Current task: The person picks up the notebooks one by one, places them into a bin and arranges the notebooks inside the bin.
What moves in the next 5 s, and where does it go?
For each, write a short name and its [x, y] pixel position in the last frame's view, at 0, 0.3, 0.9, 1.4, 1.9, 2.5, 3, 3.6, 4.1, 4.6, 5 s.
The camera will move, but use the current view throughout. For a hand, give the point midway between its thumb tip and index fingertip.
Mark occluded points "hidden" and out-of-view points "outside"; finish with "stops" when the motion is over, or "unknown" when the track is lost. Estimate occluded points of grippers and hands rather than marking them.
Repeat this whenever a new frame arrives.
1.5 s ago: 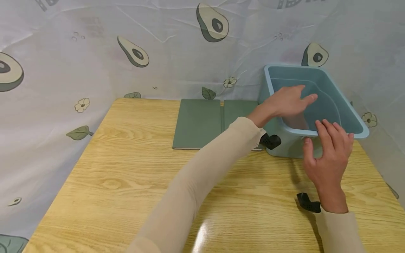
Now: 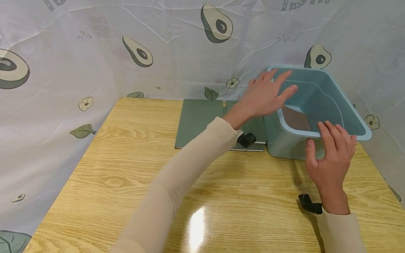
left hand: [289, 80] [270, 80] [235, 80] [205, 79] [193, 86] [194, 108] [194, 121] [194, 121] [192, 116] [175, 106] [173, 113]

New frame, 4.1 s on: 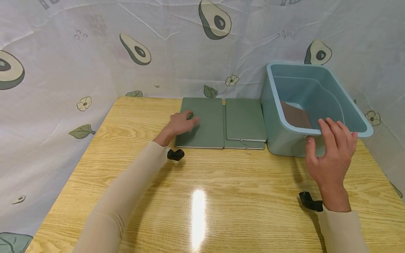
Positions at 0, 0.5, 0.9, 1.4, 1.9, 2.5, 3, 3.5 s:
large green notebook: [201, 123] [201, 123] [200, 122] [200, 121] [200, 121] [199, 119] [201, 112] [202, 96]
left hand: [191, 115] [173, 105] [172, 112] [175, 119] [176, 118] [175, 115] [178, 104] [176, 92]

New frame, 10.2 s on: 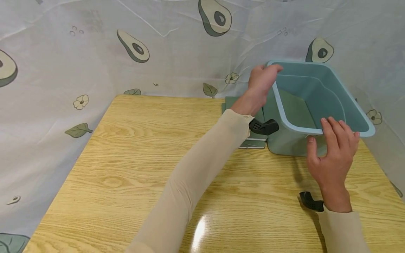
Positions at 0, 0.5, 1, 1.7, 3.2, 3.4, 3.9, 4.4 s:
left hand: [270, 66] [275, 69] [272, 74] [241, 82] [233, 96] [235, 106] [239, 124] [238, 125]

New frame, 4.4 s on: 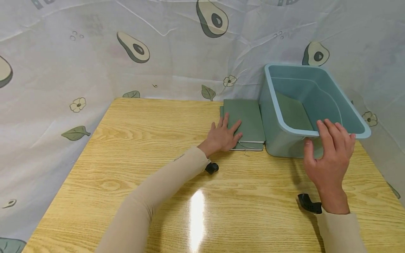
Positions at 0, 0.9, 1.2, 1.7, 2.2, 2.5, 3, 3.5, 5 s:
green notebook with ribbon bookmark: [244, 120] [244, 120] [244, 120] [244, 120] [244, 121] [244, 120] [244, 120] [244, 119] [243, 87]
left hand: [236, 127] [230, 109] [217, 103] [210, 104] [214, 107] [220, 114] [223, 118] [223, 116] [221, 85]

